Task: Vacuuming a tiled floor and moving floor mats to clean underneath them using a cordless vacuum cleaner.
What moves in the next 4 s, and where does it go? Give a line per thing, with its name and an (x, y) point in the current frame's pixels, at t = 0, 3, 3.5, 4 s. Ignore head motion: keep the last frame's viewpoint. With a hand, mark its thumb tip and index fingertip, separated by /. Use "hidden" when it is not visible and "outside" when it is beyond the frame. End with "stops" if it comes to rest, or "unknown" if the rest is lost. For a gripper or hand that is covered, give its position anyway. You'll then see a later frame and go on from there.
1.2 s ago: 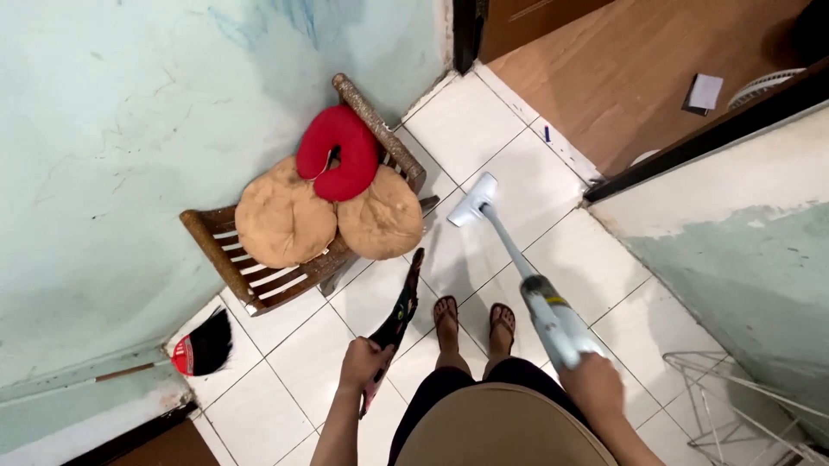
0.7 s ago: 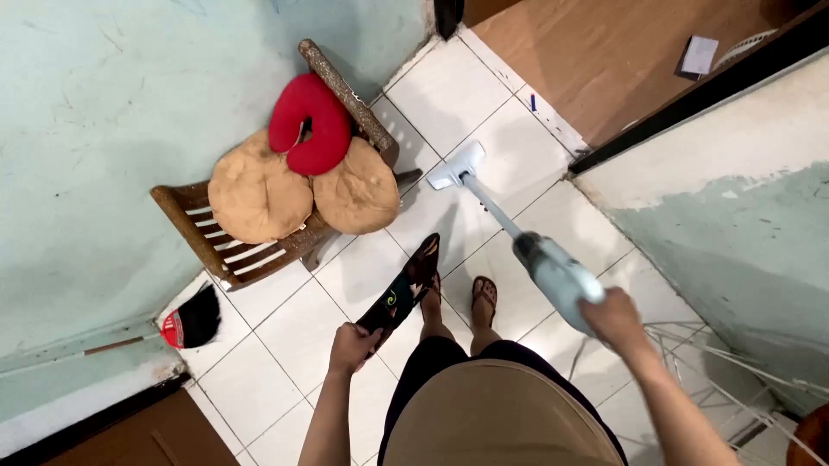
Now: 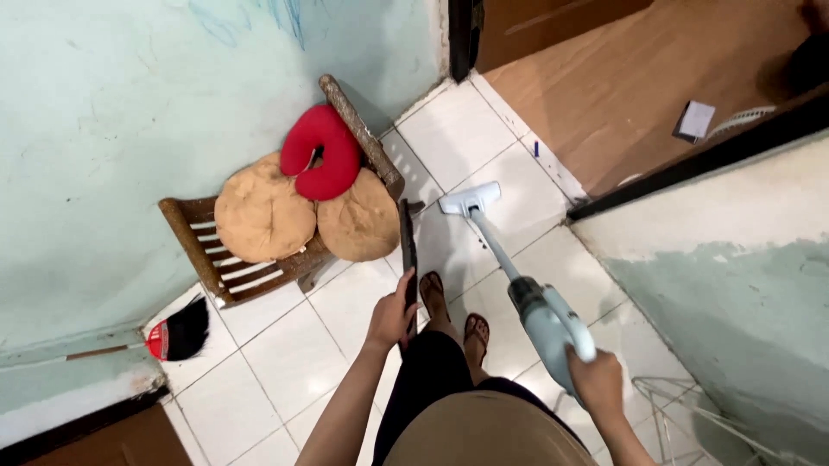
black floral floor mat: (408, 265) (240, 266) (278, 294) (325, 399)
wooden chair with cushions: (285, 210) (114, 324) (118, 341) (118, 341)
left hand: (419, 304)/(412, 269) (187, 298)/(187, 307) (275, 325)/(270, 340) (279, 431)/(277, 427)

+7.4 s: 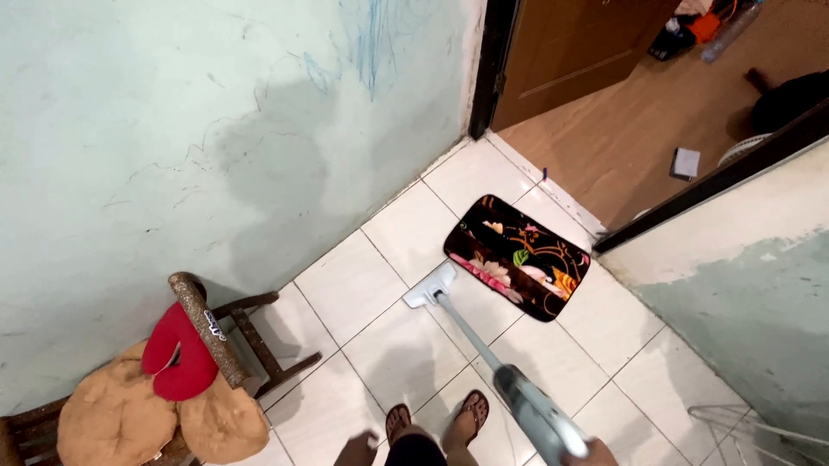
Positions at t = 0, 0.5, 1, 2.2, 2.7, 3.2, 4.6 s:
light blue stick vacuum cleaner: (509, 379) (503, 396) (497, 415) (436, 286) (436, 300) (471, 384) (608, 446)
black floral floor mat: (517, 258) (517, 258) (515, 243) (515, 212) (545, 194) stops
left hand: (376, 441)/(379, 438) (367, 357)/(375, 354) (313, 354)/(321, 354) (274, 427)/(274, 420) unknown

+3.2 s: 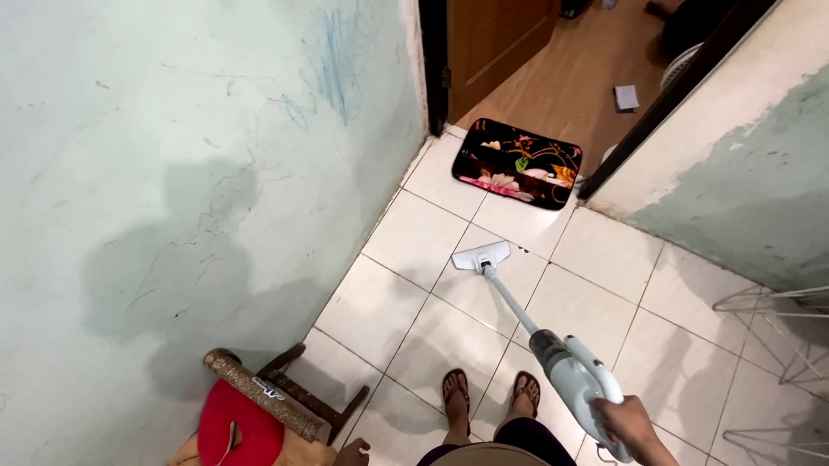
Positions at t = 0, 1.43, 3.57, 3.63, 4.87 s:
light blue stick vacuum cleaner: (544, 344) (675, 358) (693, 391) (685, 391) (449, 387)
left hand: (371, 453)/(374, 450) outside outside outside (503, 443)/(499, 434)
right hand: (589, 399)/(604, 423) (797, 388)/(817, 390) (814, 424)/(828, 418) (811, 424)/outside (462, 410)/(479, 407)

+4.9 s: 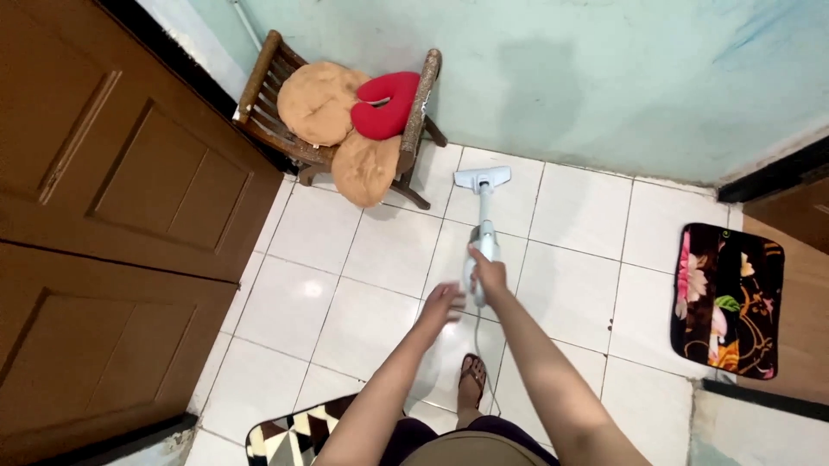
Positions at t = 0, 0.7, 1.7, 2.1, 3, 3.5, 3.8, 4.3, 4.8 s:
light blue stick vacuum cleaner: (484, 237) (467, 302) (429, 289) (426, 273) (432, 282) (405, 373) (415, 373) (420, 337) (423, 363)
left hand: (458, 287)/(459, 289) (470, 320)/(474, 344) (438, 311)/(432, 328) (433, 289)/(425, 303) (433, 305)/(426, 322) (404, 392)/(403, 413) (417, 389)/(419, 400) (418, 343)/(422, 360) (442, 379)/(447, 400)
right hand: (471, 250)/(473, 271) (468, 386)/(467, 355) (434, 354)/(432, 369) (445, 371)/(447, 364) outside outside outside outside outside

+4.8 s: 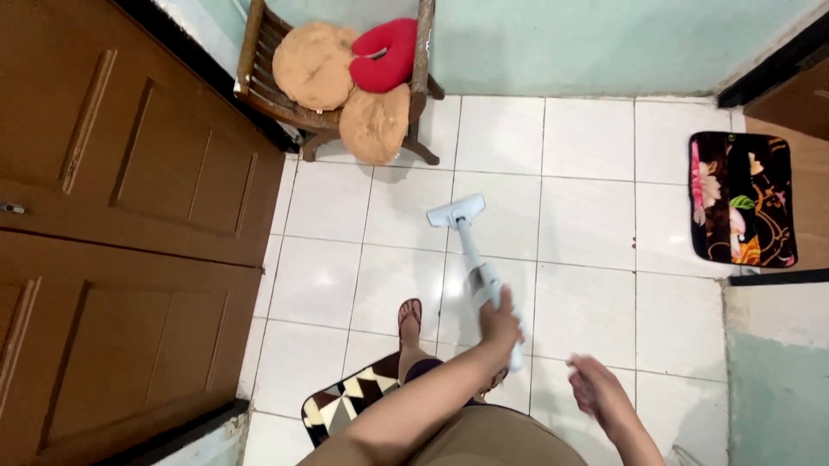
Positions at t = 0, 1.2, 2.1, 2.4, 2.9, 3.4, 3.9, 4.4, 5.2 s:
light blue stick vacuum cleaner: (481, 276) (438, 177) (325, 171) (316, 180) (300, 190) (302, 194) (370, 214) (472, 261) (477, 296)
left hand: (503, 285)/(510, 305) (464, 172)/(471, 189) (338, 176)/(355, 191) (330, 184)/(348, 199) (318, 190)/(332, 205) (330, 198)/(345, 213) (447, 215)/(451, 214) (564, 275)/(570, 277) (551, 348)/(556, 352)
right hand: (574, 360)/(571, 368) (493, 188)/(496, 175) (359, 189)/(346, 169) (359, 202)/(344, 182) (335, 214)/(324, 192) (333, 220)/(326, 198) (427, 235)/(432, 217) (572, 309)/(573, 291) (566, 389)/(565, 368)

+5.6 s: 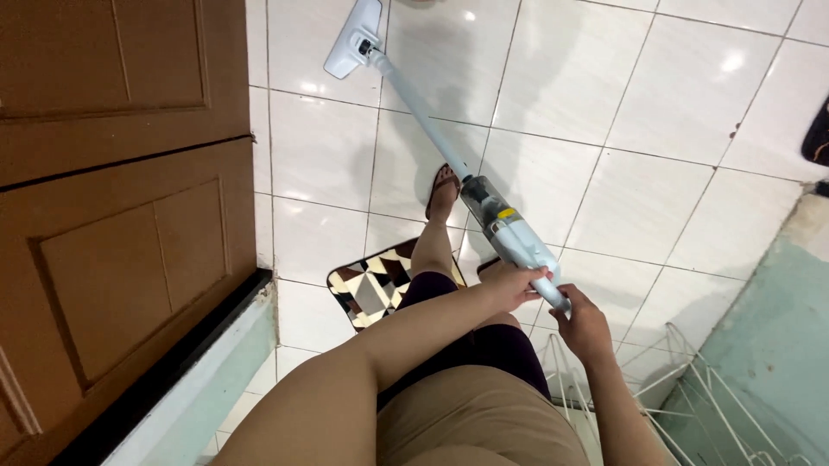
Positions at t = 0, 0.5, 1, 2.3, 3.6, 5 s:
light blue stick vacuum cleaner: (478, 193) (527, 225) (595, 322) (493, 325) (430, 340) (440, 299)
left hand: (554, 267)/(540, 267) (609, 303)/(607, 303) (657, 430)/(653, 432) (488, 427)/(480, 421) (394, 385)/(396, 383) (412, 336)/(403, 330)
right hand: (555, 313)/(558, 293) (614, 351)/(618, 331) outside/(660, 463) (448, 422)/(447, 427) (359, 391)/(356, 393) (367, 323)/(360, 322)

